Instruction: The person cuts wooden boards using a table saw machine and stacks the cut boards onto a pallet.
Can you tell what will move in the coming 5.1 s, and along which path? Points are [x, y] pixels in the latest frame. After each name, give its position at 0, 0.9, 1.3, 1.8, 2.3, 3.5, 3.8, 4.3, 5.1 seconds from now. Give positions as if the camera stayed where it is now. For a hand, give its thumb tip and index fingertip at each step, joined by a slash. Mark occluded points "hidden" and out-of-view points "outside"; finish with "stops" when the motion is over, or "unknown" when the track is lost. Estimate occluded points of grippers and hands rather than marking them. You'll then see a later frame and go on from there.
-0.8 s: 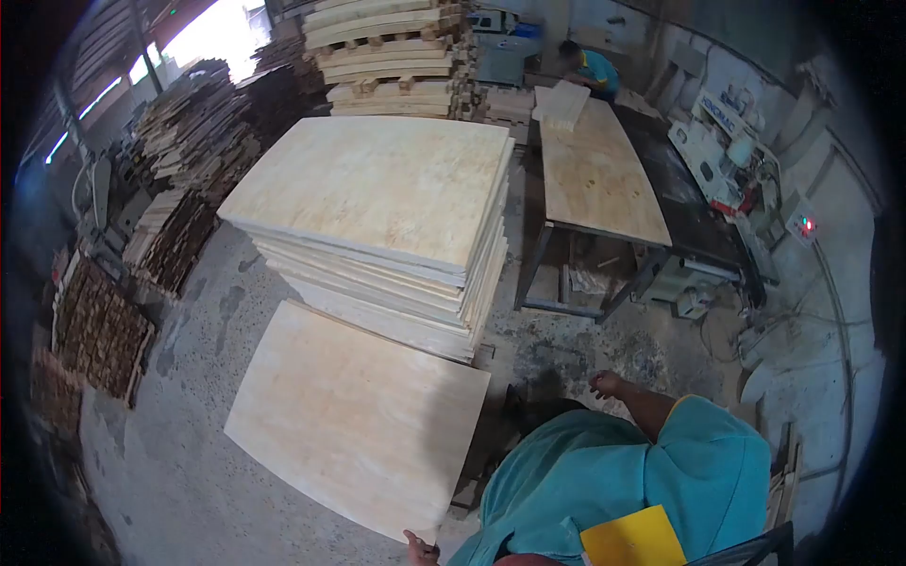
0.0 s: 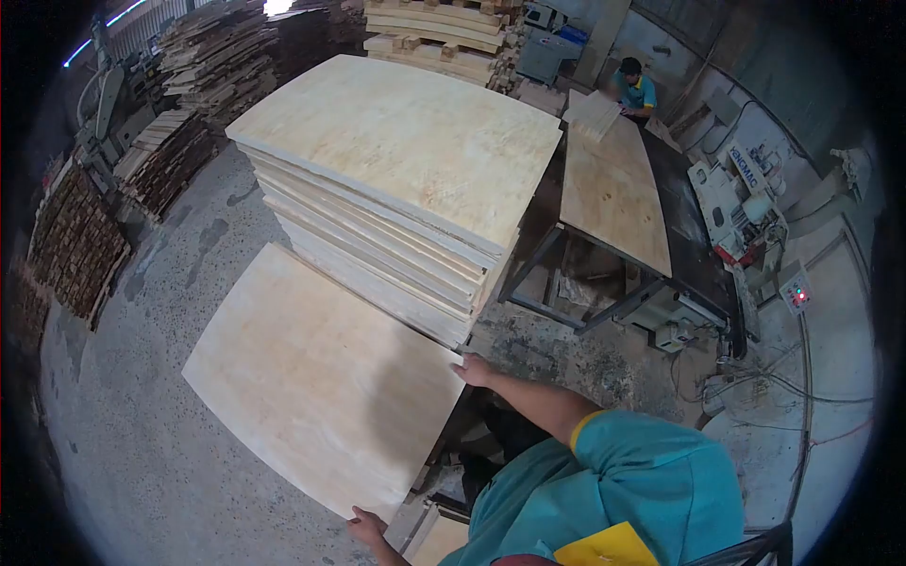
pale rectangular plywood sheets: [324, 379] [319, 390] [316, 399] [350, 424] [446, 442] [442, 444] [438, 444] [441, 447] [554, 469]
left hand: [354, 505]/[359, 520] [338, 517]/[343, 531] [310, 522]/[326, 526] [375, 549]/[389, 545] [483, 558]/[484, 549] [405, 531]/[415, 539] [405, 534]/[409, 532] [409, 538]/[410, 523] unknown
right hand: [452, 365]/[463, 360] [448, 390]/[460, 388] [449, 390]/[456, 392] [487, 391]/[496, 392] [551, 392]/[552, 381] [565, 396]/[563, 395] [564, 396]/[559, 397] [510, 370]/[506, 367] [600, 420]/[588, 400]

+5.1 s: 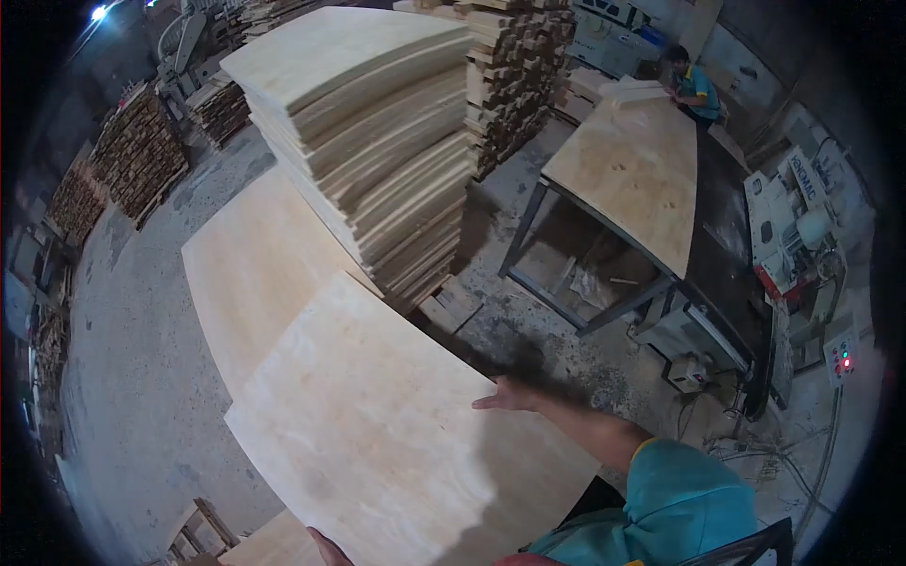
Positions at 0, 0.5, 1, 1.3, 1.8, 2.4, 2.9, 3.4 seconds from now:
pale rectangular plywood sheets: [402, 441] [541, 441] [628, 360] [648, 306] [625, 209] [631, 158] [629, 141] [630, 153]
right hand: [476, 405]/[484, 378] [606, 409]/[597, 377] [689, 371]/[685, 356] [708, 345]/[703, 338] [685, 261]/[697, 264] [678, 208]/[691, 211] [673, 179]/[684, 189] [678, 191]/[688, 199]

